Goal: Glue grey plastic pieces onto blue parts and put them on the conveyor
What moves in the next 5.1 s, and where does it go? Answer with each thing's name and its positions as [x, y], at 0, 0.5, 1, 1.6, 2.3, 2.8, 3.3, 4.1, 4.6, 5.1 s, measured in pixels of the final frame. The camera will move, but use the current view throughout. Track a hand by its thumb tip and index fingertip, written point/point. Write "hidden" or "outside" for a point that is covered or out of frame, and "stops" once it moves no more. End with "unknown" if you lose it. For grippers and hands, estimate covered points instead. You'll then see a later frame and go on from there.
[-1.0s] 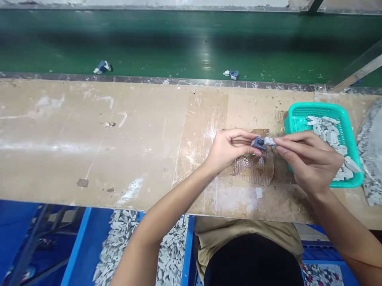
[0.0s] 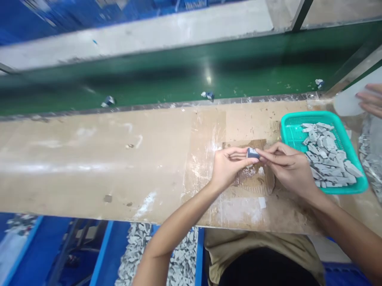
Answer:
blue plastic part: [252, 154] [256, 148] [252, 145] [164, 101] stops
grey plastic piece: [253, 150] [260, 141] [253, 140] [127, 108] stops
blue plastic part: [209, 95] [209, 95] [196, 91] [205, 137] [236, 144] [243, 153] [254, 164] [230, 148] [216, 144] [216, 145]
grey plastic piece: hidden hidden hidden hidden [310, 132] [313, 132] [268, 163] [256, 155] [246, 163] [243, 164]
left hand: [261, 163]/[251, 153] [256, 129]/[249, 127] [202, 90]/[201, 94] [192, 117]/[208, 131] [238, 145]/[235, 135] [246, 156]/[243, 145] [264, 167]/[253, 158] [237, 147]/[234, 138] [227, 138]/[227, 128] [227, 136]/[229, 126]
right hand: [263, 158]/[253, 154] [271, 146]/[263, 140] [261, 138]/[256, 137] [239, 79]/[241, 78] [315, 142]/[304, 141] [315, 134]/[307, 133] [268, 167]/[262, 160] [256, 161]/[254, 153] [252, 168]/[247, 166] [252, 168]/[243, 167]

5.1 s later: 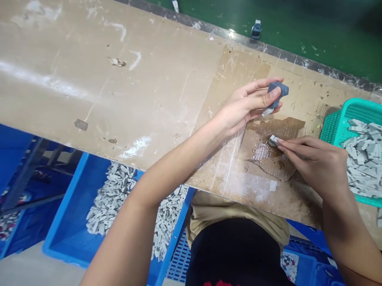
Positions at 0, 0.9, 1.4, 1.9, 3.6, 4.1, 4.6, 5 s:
blue plastic part: [276, 93] [263, 102] [274, 137] [275, 143] [242, 75] [220, 9] stops
grey plastic piece: [274, 140] [277, 136] [287, 138] [276, 139] [242, 67] [225, 13] stops
blue plastic part: [256, 31] [256, 31] [256, 31] [256, 31] hidden [220, 52] [319, 101] [314, 109]
left hand: [280, 92]/[283, 82] [294, 91]/[279, 87] [305, 148]/[300, 130] [305, 153]/[302, 135] unknown
right hand: [283, 148]/[274, 143] [297, 146]/[288, 136] [321, 147]/[339, 131] [309, 149]/[315, 133] [299, 46]/[291, 42] [338, 36]/[339, 36] [352, 141]/[345, 133] [331, 131]/[335, 124]

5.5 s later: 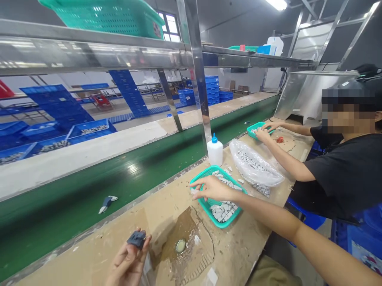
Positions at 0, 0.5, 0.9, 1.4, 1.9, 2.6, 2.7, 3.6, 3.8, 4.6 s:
blue plastic part: [137, 239] [131, 247] [121, 257] [128, 254] [130, 254] [122, 257] [123, 256] [132, 253] [154, 248] [164, 249]
grey plastic piece: [195, 191] [178, 219] [176, 238] [175, 247] [174, 251] [165, 252] [166, 250] [164, 257] [167, 233] [166, 243]
left hand: [134, 238]/[135, 235] [144, 244]/[136, 242] [144, 244]/[137, 239] [150, 241]/[143, 235] [151, 241]/[145, 234] [144, 242]/[139, 235] [145, 242]/[139, 235] [153, 246]/[145, 243] [166, 248]/[160, 241] [176, 253]/[167, 243]
right hand: [189, 199]/[187, 189] [178, 223]/[177, 223] [180, 240]/[175, 240] [182, 246]/[175, 251] [183, 247]/[174, 254] [181, 240]/[160, 255] [181, 241]/[162, 255] [181, 241]/[161, 255] [182, 228]/[160, 236] [182, 236]/[159, 248]

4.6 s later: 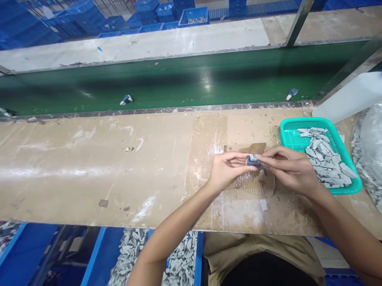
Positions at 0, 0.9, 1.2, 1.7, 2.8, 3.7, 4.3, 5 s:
blue plastic part: [253, 161] [271, 159] [306, 167] [271, 177] [257, 179] [214, 82] [233, 85] [233, 85]
grey plastic piece: [253, 157] [270, 154] [305, 160] [276, 172] [257, 169] [217, 80] [237, 83] [237, 83]
blue plastic part: [293, 93] [293, 93] [293, 93] [293, 93] [293, 93] [293, 93] [276, 88] [365, 156]
left hand: [258, 171]/[252, 158] [261, 167]/[251, 156] [263, 168]/[251, 157] [261, 172]/[258, 162] [254, 181]/[252, 178] [199, 93]/[192, 89] [227, 104]/[223, 101] [244, 151]/[239, 140]
right hand: [267, 164]/[254, 158] [262, 161]/[247, 162] [264, 161]/[251, 154] [270, 169]/[259, 156] [261, 178]/[247, 161] unknown

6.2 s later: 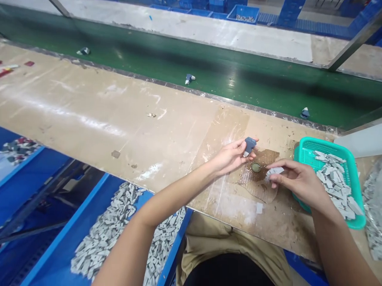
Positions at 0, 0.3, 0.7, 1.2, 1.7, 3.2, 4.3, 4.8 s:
blue plastic part: [249, 145] [253, 161] [248, 165] [232, 142] [235, 142] [257, 161] [265, 167] [247, 135]
grey plastic piece: [275, 172] [271, 170] [262, 170] [259, 164] [253, 166] [267, 161] [268, 163] [249, 137]
left hand: [252, 146]/[258, 143] [267, 164]/[266, 169] [266, 170]/[255, 174] [243, 137]/[250, 136] [247, 138]/[250, 138] [259, 168]/[260, 163] [264, 173]/[254, 172] [248, 137]/[245, 136]
right hand: [268, 175]/[267, 169] [264, 172]/[269, 169] [270, 175]/[259, 165] [264, 168]/[260, 161] [260, 172]/[256, 167] [275, 169]/[271, 160] [289, 171]/[268, 150] [315, 166]/[328, 138]

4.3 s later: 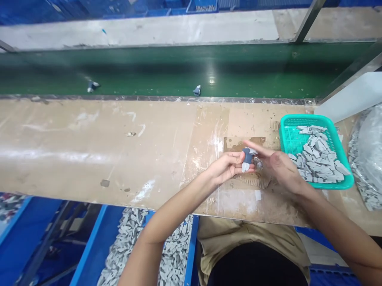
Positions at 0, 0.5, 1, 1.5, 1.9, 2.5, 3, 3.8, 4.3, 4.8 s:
blue plastic part: [247, 157] [226, 130] [183, 88] [175, 88] [168, 89] stops
grey plastic piece: [252, 152] [232, 130] [206, 111] [186, 98] [172, 88] stops
blue plastic part: [197, 91] [197, 91] [197, 91] [194, 89] [233, 130] [235, 137] [224, 126] [229, 128] [229, 128] [235, 134]
grey plastic piece: hidden hidden hidden hidden hidden [265, 148] [249, 153] [242, 155] [246, 150] [244, 151]
left hand: [250, 162]/[241, 164] [230, 131]/[227, 131] [192, 83]/[188, 84] [195, 91]/[195, 86] [232, 127]/[234, 124] [231, 134]/[234, 132] [225, 127]/[225, 127] [232, 133]/[229, 127] [232, 132]/[228, 127] [238, 138]/[235, 133]
right hand: [269, 155]/[247, 140] [293, 144]/[297, 114] [338, 120]/[333, 108] [289, 154]/[284, 153] unknown

